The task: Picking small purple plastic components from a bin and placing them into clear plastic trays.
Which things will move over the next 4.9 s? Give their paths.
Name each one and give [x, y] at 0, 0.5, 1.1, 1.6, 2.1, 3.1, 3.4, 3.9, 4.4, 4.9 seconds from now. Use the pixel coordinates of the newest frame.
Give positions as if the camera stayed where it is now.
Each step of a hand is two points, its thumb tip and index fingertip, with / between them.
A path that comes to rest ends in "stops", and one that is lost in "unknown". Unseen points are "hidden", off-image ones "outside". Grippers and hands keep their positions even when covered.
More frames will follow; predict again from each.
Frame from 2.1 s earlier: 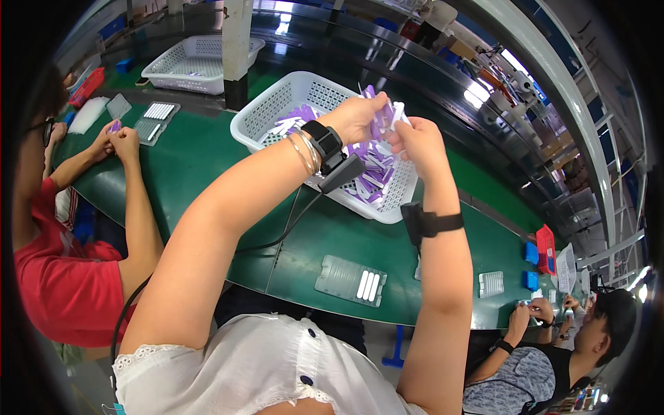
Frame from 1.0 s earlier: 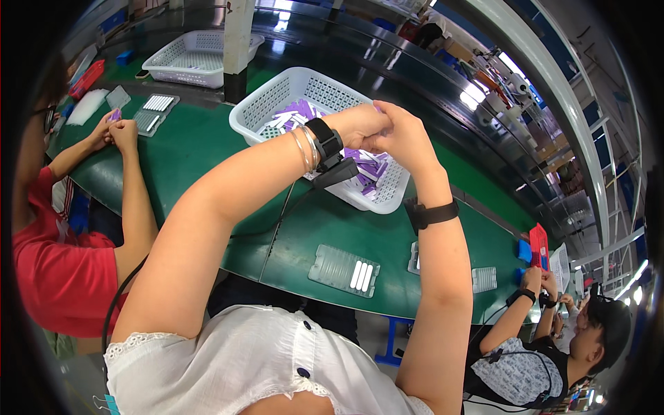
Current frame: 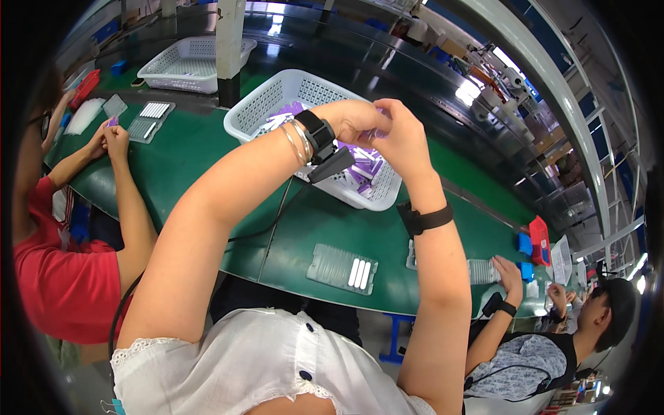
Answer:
bunch of purple and white plastic components: [373, 127] [323, 133] [326, 286] [336, 278] [320, 279] [319, 274] [311, 274] [318, 275] [314, 270] [314, 270]
left hand: [395, 128]/[394, 128] [372, 96]/[350, 112] [340, 298]/[341, 296] [350, 288]/[352, 288] [333, 275]/[337, 292] [332, 280]/[329, 274] [325, 281]/[322, 279] [333, 283]/[326, 279] [325, 273]/[328, 275] [326, 276]/[325, 271]
right hand: [373, 133]/[381, 104] [397, 259]/[404, 199] [366, 296]/[384, 274] [353, 282]/[356, 274] [346, 283]/[350, 275] [344, 286]/[349, 266] [365, 278]/[372, 270] [348, 274]/[354, 261] [349, 293]/[369, 248] [358, 280]/[366, 275]

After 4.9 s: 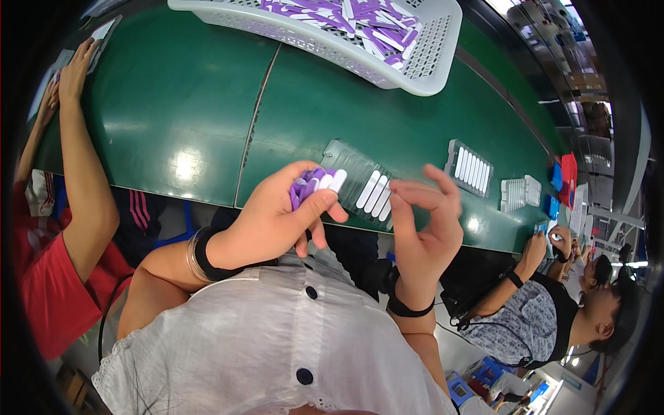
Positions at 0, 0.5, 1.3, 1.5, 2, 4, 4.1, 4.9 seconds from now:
bunch of purple and white plastic components: [315, 186] [324, 191] [294, 173] [298, 176] [311, 182] [274, 163] [274, 163] [272, 169]
left hand: [334, 196]/[332, 184] [343, 200]/[341, 196] [321, 187]/[319, 174] [321, 186]/[313, 179] [327, 199]/[335, 195] [294, 166]/[290, 176] [294, 167]/[290, 176] [295, 175]/[288, 182]
right hand: [382, 204]/[394, 199] [356, 197]/[362, 183] [363, 200]/[373, 194] [363, 179]/[370, 169] [351, 186]/[345, 179] [333, 168]/[353, 158] [333, 172]/[353, 160] [320, 217]/[372, 149]

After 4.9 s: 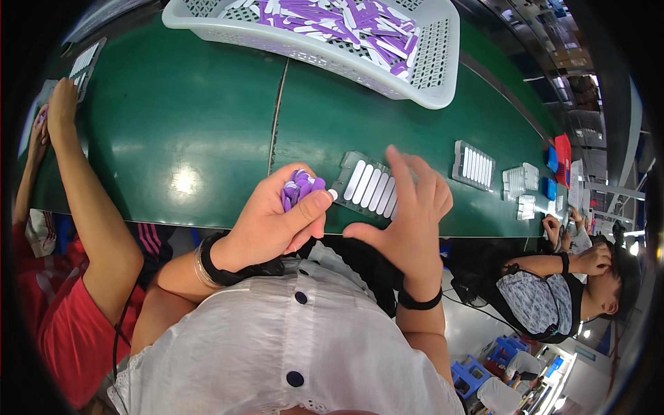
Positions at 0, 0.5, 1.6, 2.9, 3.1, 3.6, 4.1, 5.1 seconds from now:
bunch of purple and white plastic components: [302, 189] [302, 186] [304, 171] [357, 218] [354, 219] [359, 241] [355, 197] [364, 206]
clear plastic slotted tray: [371, 188] [398, 191] [506, 136] stops
clear plastic slotted tray: [514, 183] [514, 183] [501, 182] [366, 177] stops
left hand: [327, 194]/[318, 200] [323, 191]/[315, 196] [322, 168]/[317, 181] [372, 226]/[375, 224] [372, 227]/[371, 220] [382, 239]/[385, 258] [378, 216]/[374, 210] [383, 219]/[377, 213]
right hand: [348, 228]/[391, 159] [393, 227]/[430, 164] [508, 209]/[513, 175] [384, 223]/[386, 214] [388, 227]/[393, 219] [390, 233]/[394, 232] [427, 410]/[419, 377] [391, 215]/[408, 186]

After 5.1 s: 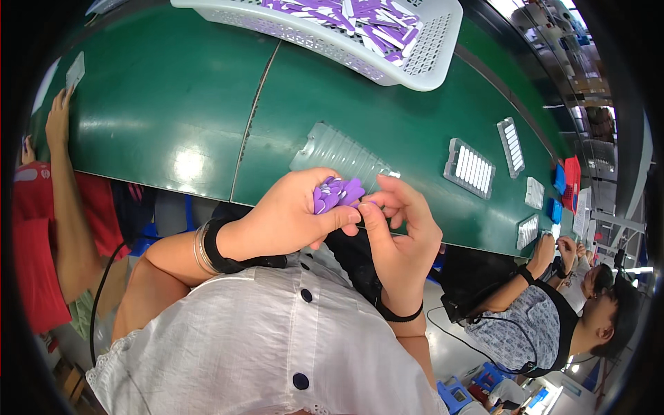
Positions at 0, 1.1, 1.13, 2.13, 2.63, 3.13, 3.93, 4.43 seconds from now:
bunch of purple and white plastic components: [336, 194] [330, 186] [331, 185] [324, 178] [315, 180] [316, 181] [315, 186] [309, 176]
left hand: [354, 210]/[350, 204] [349, 199]/[350, 195] [349, 198]/[350, 194] [346, 190]/[340, 187] [333, 190]/[336, 182] [334, 190]/[332, 180] [335, 192]/[335, 195] [329, 182]/[329, 182]
right hand: [365, 207]/[386, 177] [401, 190]/[407, 190] [397, 187]/[404, 187] [371, 205]/[375, 192] [384, 186]/[396, 181] [361, 194]/[365, 174] [347, 181]/[351, 171] [363, 183]/[364, 158]

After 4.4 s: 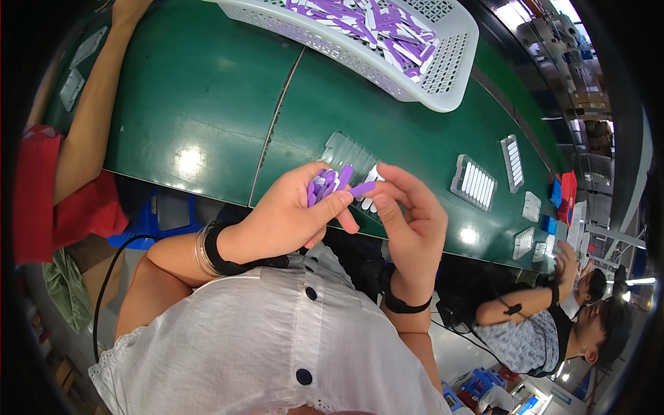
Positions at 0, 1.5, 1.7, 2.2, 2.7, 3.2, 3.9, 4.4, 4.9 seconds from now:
bunch of purple and white plastic components: [328, 185] [327, 187] [325, 185] [317, 180] [328, 188] [298, 184] [317, 179] [310, 181] [301, 173]
left hand: [348, 192]/[346, 192] [346, 196]/[344, 194] [347, 194]/[344, 196] [337, 183]/[343, 190] [349, 196]/[352, 200] [323, 174]/[336, 188] [335, 193]/[346, 193] [331, 191]/[333, 184] [323, 182]/[321, 178]
right hand: [379, 194]/[382, 171] [367, 199]/[381, 172] [359, 199]/[372, 174] [399, 187]/[402, 185] [359, 200]/[362, 186] [362, 164]/[371, 154] [359, 178]/[356, 159] [349, 190]/[354, 179] [347, 175]/[351, 163]

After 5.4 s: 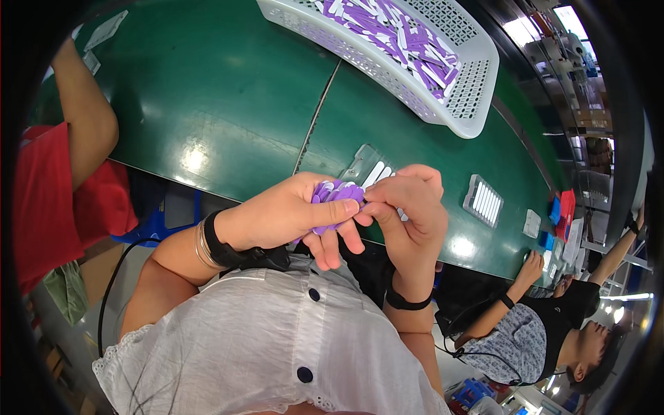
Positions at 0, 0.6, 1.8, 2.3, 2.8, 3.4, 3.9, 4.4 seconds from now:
bunch of purple and white plastic components: [336, 199] [333, 176] [309, 173] [310, 179] [308, 183] [306, 176] [297, 177] [332, 185]
clear plastic slotted tray: [376, 178] [376, 178] [376, 178] [376, 178] [376, 178] [377, 194] [476, 197] [501, 205]
left hand: [360, 201]/[362, 221] [350, 185]/[353, 183] [326, 179]/[329, 179] [328, 186]/[332, 185] [326, 192]/[331, 192] [326, 185]/[328, 181] [314, 176]/[317, 175] [345, 187]/[340, 184]
right hand: [365, 204]/[372, 194] [396, 178]/[398, 151] [350, 193]/[375, 169] [331, 234]/[360, 186] [338, 221]/[374, 165] [376, 230]/[428, 171] [468, 219]/[499, 192] [440, 244]/[464, 225]

